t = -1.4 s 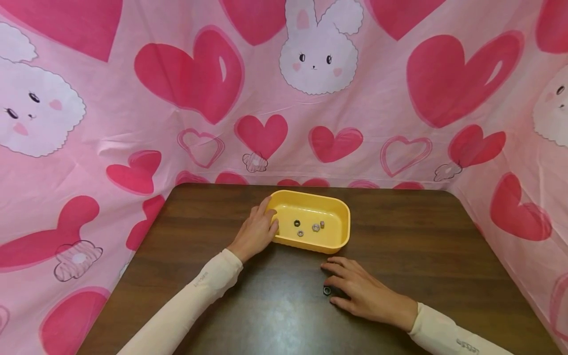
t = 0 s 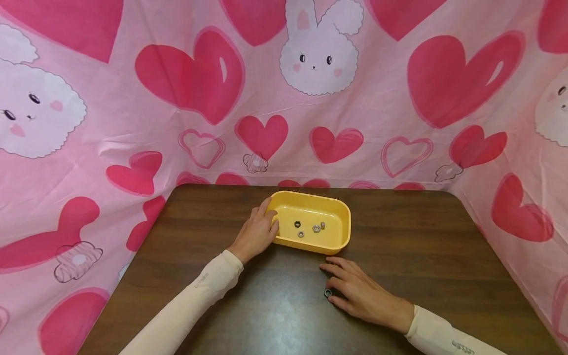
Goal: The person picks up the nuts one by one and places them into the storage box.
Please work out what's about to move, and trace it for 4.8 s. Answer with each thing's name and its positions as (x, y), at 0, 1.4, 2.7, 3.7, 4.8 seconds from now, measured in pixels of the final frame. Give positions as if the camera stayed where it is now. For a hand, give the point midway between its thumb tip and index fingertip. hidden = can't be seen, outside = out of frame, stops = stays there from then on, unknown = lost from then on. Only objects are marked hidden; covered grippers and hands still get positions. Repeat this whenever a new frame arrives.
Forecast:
black hex nut: (328, 293) (340, 281) (341, 255) (330, 248) (321, 241)
right hand: (329, 299) (343, 289) (343, 264) (332, 256) (322, 246)

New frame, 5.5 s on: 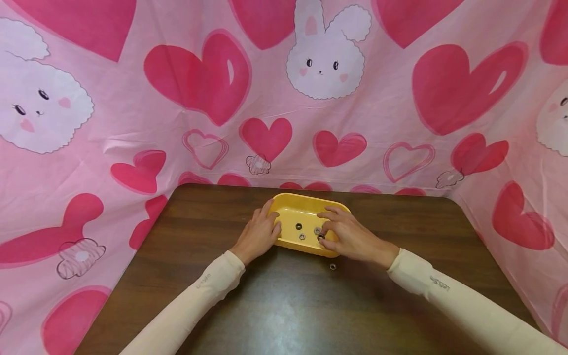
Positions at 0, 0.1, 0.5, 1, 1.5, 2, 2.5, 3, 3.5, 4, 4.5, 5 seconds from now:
black hex nut: (320, 237) (320, 236) (319, 234) (316, 230) (315, 228) (311, 225) stops
right hand: (322, 242) (322, 242) (320, 239) (318, 235) (317, 233) (313, 230) (311, 226) stops

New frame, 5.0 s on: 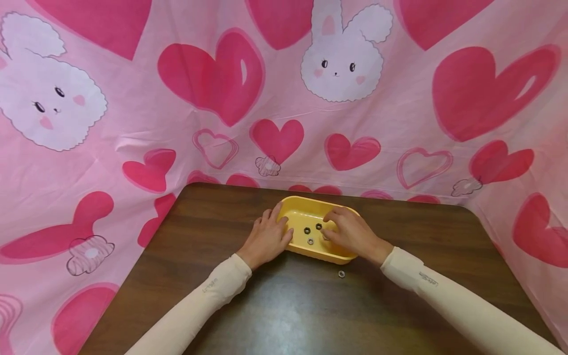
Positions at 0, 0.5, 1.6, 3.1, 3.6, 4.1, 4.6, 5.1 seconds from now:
right hand: (324, 229) (329, 236) (333, 245) (346, 267) (344, 272) (349, 277) stops

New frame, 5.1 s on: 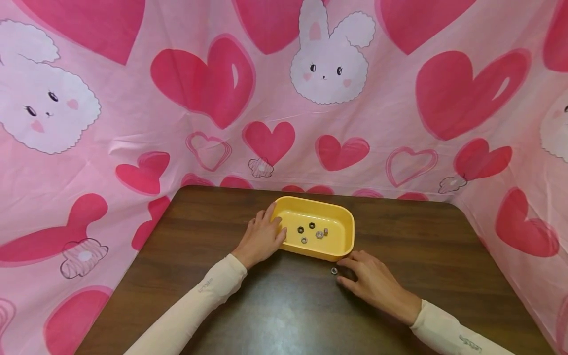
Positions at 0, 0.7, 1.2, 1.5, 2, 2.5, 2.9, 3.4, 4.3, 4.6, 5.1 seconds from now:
silver hex nut: (335, 270) (335, 270) (335, 270) (335, 271) (335, 272) (340, 272) (353, 266) (357, 257) (349, 249) (345, 248) (340, 245)
right hand: (339, 276) (333, 276) (333, 277) (336, 278) (337, 278) (342, 279) (354, 273) (359, 262) (351, 254) (347, 251) (341, 248)

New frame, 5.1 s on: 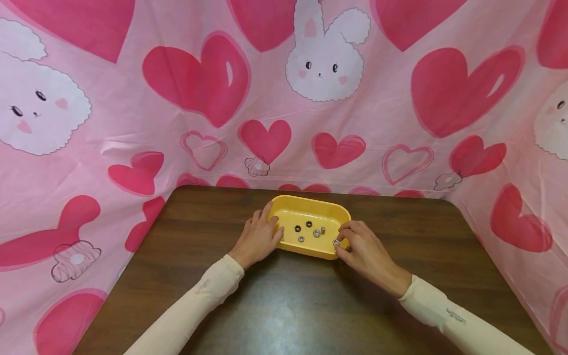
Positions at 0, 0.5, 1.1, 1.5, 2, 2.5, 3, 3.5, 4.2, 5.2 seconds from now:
silver hex nut: (336, 244) (331, 241) (324, 241) (320, 240) (319, 239) (317, 237) (314, 234) (309, 231) (302, 229) (293, 223)
right hand: (338, 247) (332, 245) (325, 244) (322, 244) (319, 244) (319, 241) (315, 238) (310, 236) (304, 233) (294, 227)

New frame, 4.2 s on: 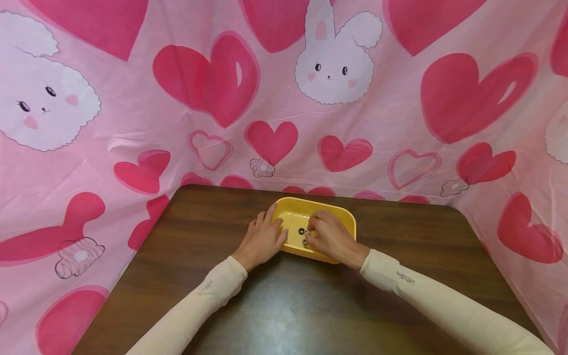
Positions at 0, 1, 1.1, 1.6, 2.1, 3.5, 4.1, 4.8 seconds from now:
silver hex nut: (307, 232) (298, 225) (297, 226) (295, 225) (295, 226) hidden hidden (289, 232)
right hand: (309, 236) (299, 229) (298, 229) (296, 229) (295, 228) (289, 232) (295, 231) (308, 233)

